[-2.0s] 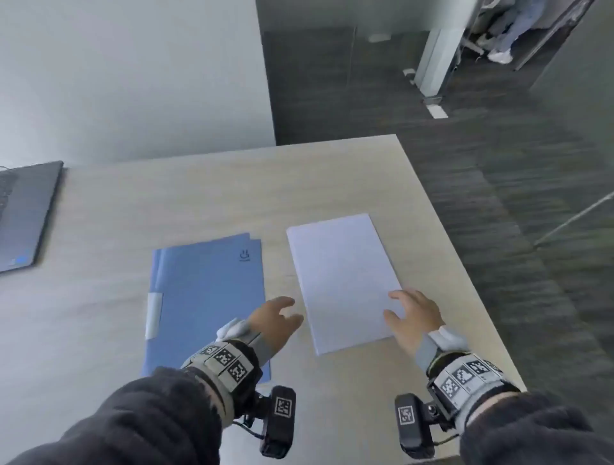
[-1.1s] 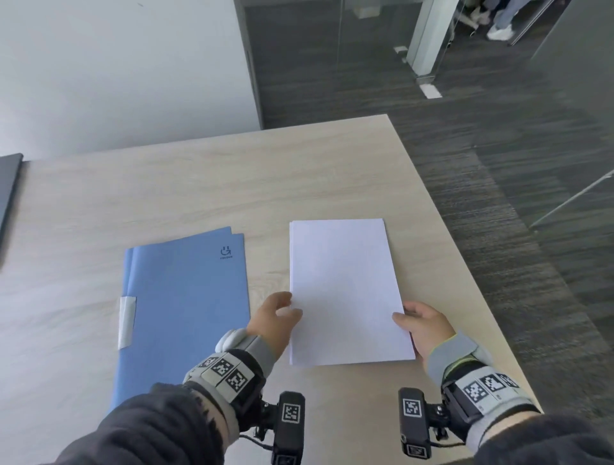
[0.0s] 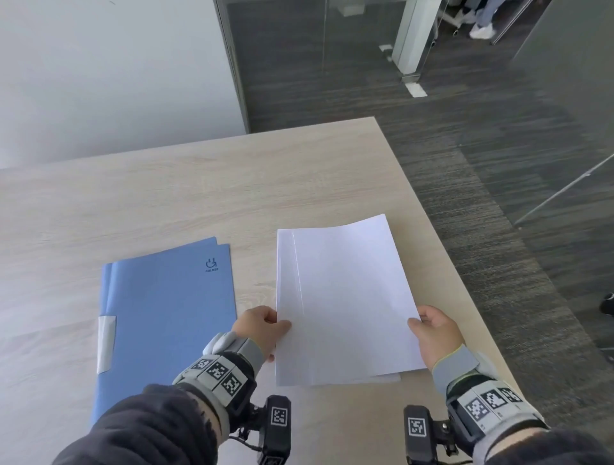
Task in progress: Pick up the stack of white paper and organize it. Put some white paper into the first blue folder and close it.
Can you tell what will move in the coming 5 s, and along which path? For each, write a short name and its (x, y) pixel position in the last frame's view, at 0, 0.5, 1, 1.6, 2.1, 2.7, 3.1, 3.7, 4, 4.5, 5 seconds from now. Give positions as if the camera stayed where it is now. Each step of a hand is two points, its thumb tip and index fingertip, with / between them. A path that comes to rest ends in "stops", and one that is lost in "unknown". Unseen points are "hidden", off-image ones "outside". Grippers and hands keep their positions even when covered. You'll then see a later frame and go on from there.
white paper sheets: (343, 302) (330, 286) (336, 283) (344, 294) (292, 285) (188, 311) (184, 313) (176, 314) (174, 314) (173, 314) (177, 303)
blue folder with white clip: (168, 326) (168, 326) (168, 326) (168, 326) (168, 326) (168, 326) (168, 326) (153, 414) (155, 413) (153, 416) (155, 405)
left hand: (286, 320)/(282, 326) (289, 284)/(288, 279) (279, 295)/(289, 289) (296, 307)/(298, 296) (259, 303)/(260, 308) (84, 369)/(83, 360) (101, 359)/(103, 346) (111, 351)/(101, 352) (103, 359)/(95, 363) (39, 343)/(44, 338) (109, 399)/(115, 352)
right hand: (413, 322)/(403, 317) (386, 328)/(382, 316) (368, 319)/(367, 322) (370, 322)/(369, 320) (341, 328)/(334, 324) (223, 337)/(221, 337) (218, 336)/(215, 336) (209, 334)/(202, 332) (208, 331)/(197, 331) (206, 332)/(199, 329) (205, 328)/(203, 326)

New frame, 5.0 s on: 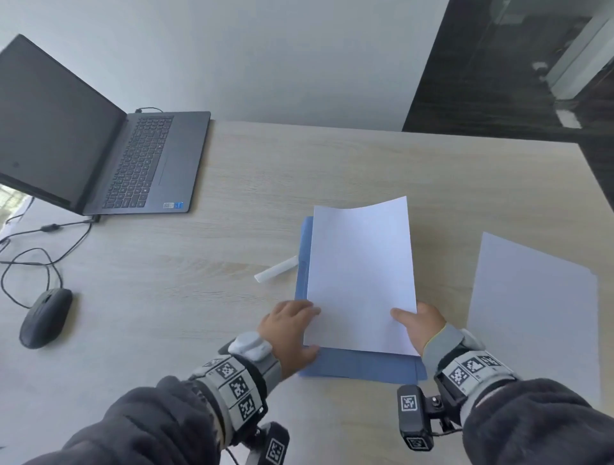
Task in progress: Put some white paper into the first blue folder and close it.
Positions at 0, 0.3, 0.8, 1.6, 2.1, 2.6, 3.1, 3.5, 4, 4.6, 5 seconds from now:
white paper sheets: (361, 277) (412, 272) (498, 278) (357, 290) (388, 331) hidden hidden hidden hidden hidden hidden
blue folder with white clip: (357, 364) (357, 364) (359, 284) (331, 246) (349, 280) (358, 298) (358, 311) (360, 315) (379, 336) (377, 344) (378, 347)
left hand: (319, 344)/(319, 304) (331, 381)/(326, 313) (304, 345)/(300, 297) (290, 332)/(293, 323) (305, 348)/(295, 310) (334, 373)/(300, 317) (309, 339)/(303, 320) (304, 350)/(304, 325) (298, 312)/(288, 301) (310, 333)/(292, 332) (314, 324)/(312, 319)
right hand: (392, 310)/(389, 307) (440, 316)/(436, 310) (502, 325)/(505, 327) (389, 319)/(384, 319) (375, 316)/(376, 319) (416, 308)/(411, 334) (418, 329)/(427, 342) (414, 321)/(406, 322) (426, 331)/(415, 318) (424, 331)/(413, 320) (424, 333)/(413, 322)

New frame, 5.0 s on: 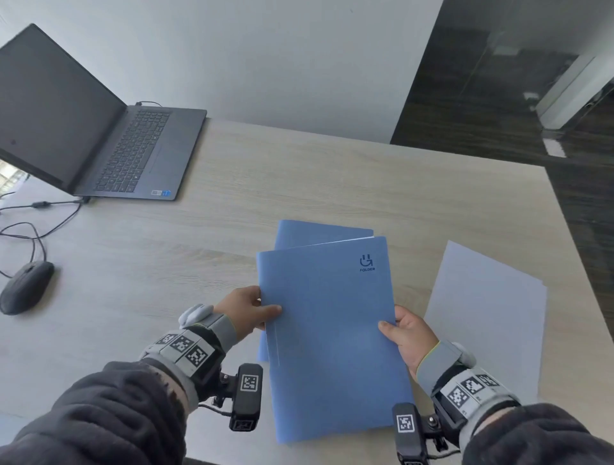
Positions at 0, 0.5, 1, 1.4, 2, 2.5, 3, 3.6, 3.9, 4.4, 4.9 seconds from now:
blue folder with white clip: (333, 334) (333, 334) (333, 337) (335, 340) (331, 334) (338, 339) (335, 337) (332, 326) (329, 325) (313, 334) (310, 343)
left hand: (278, 309)/(277, 305) (277, 304)/(277, 302) (272, 300)/(275, 313) (272, 299)/(274, 316) (267, 294)/(263, 317) (273, 318)/(272, 315) (271, 323)/(273, 316) (271, 310)/(284, 303) (274, 306)/(282, 302) (279, 310)/(275, 293) (277, 316)/(275, 298)
right hand: (379, 326)/(370, 315) (379, 325)/(370, 313) (381, 326)/(370, 314) (382, 323)/(370, 311) (376, 319)/(365, 307) (382, 325)/(372, 312) (381, 322)/(370, 310) (377, 320)/(368, 305) (373, 322)/(364, 307) (377, 286)/(381, 261) (377, 283)/(373, 270)

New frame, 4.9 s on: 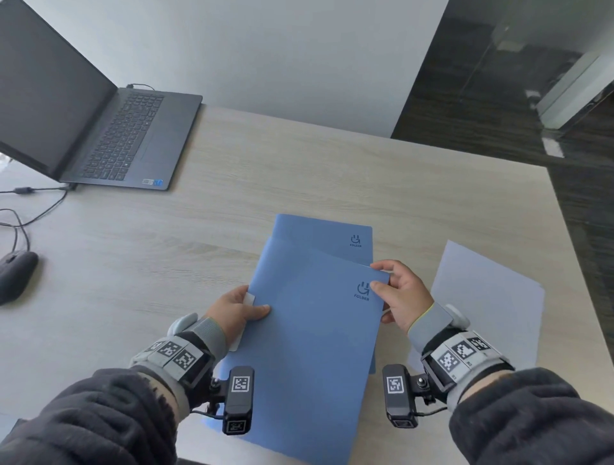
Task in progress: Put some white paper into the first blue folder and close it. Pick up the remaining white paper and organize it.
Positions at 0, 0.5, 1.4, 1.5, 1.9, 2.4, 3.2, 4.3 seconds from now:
white paper sheets: (484, 316) (484, 316) (484, 316) (484, 316) (484, 316) (461, 322) (544, 463) (534, 342)
blue folder with white clip: (305, 343) (289, 334) (195, 274) (190, 273) stops
left hand: (272, 315)/(270, 295) (253, 308)/(254, 295) (205, 293)/(183, 247) (206, 292)/(183, 246) (249, 270)/(243, 249) (412, 338)/(409, 306) outside/(570, 436) (562, 354)/(550, 347)
right hand: (375, 283)/(372, 269) (354, 276)/(356, 261) (244, 282)/(251, 269) (258, 282)/(258, 273) (355, 299)/(348, 295) (495, 396)/(486, 388) outside outside

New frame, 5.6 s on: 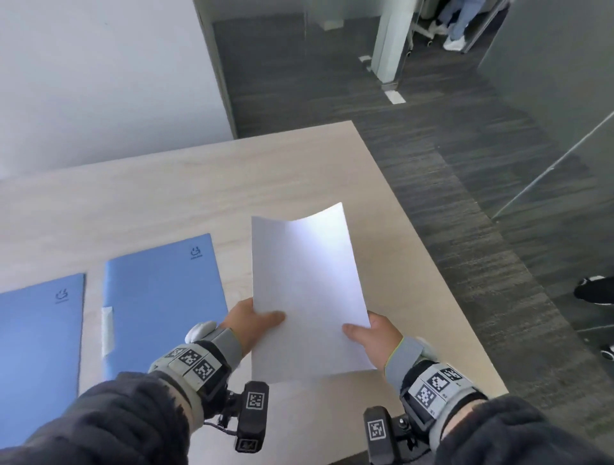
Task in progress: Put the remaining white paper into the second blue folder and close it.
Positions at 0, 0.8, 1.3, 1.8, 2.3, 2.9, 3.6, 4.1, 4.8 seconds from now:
white paper sheets: (307, 295) (217, 302) (210, 312) (213, 308) (214, 306) (279, 265) (225, 290) (176, 305) (205, 307)
blue folder with white clip: (165, 314) (165, 314) (150, 339) (155, 343) (158, 342) (195, 310) (142, 296) (123, 285) (157, 305)
left hand: (282, 309)/(278, 306) (167, 393)/(176, 360) (152, 350)/(151, 350) (131, 370)/(139, 350) (86, 353)/(61, 343) (198, 397)/(177, 335) (121, 369)/(121, 351) (104, 376)/(107, 369) (134, 381)/(127, 354)
right hand: (344, 324)/(339, 317) (261, 322)/(256, 319) (253, 326)/(249, 323) (255, 326)/(252, 323) (253, 325)/(251, 323) (298, 302)/(299, 297) (264, 315)/(261, 311) (218, 322)/(216, 323) (226, 286)/(233, 317)

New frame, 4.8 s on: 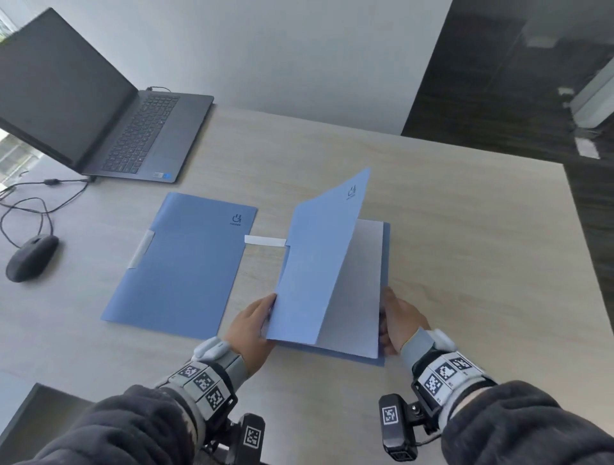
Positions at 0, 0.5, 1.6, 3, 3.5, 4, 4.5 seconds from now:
blue folder with white clip: (315, 268) (335, 292) (344, 320) (271, 296) (183, 260) (205, 259) (318, 264)
left hand: (284, 327)/(274, 296) (291, 321)/(274, 292) (284, 292)/(272, 267) (218, 308)/(222, 285) (133, 283)/(138, 258) (158, 280)/(156, 261) (268, 282)/(268, 273)
right hand: (385, 284)/(373, 315) (390, 317)/(380, 313) (389, 334)/(381, 316) (314, 307)/(306, 290) (225, 269)/(224, 262) (244, 268)/(246, 262) (351, 285)/(363, 275)

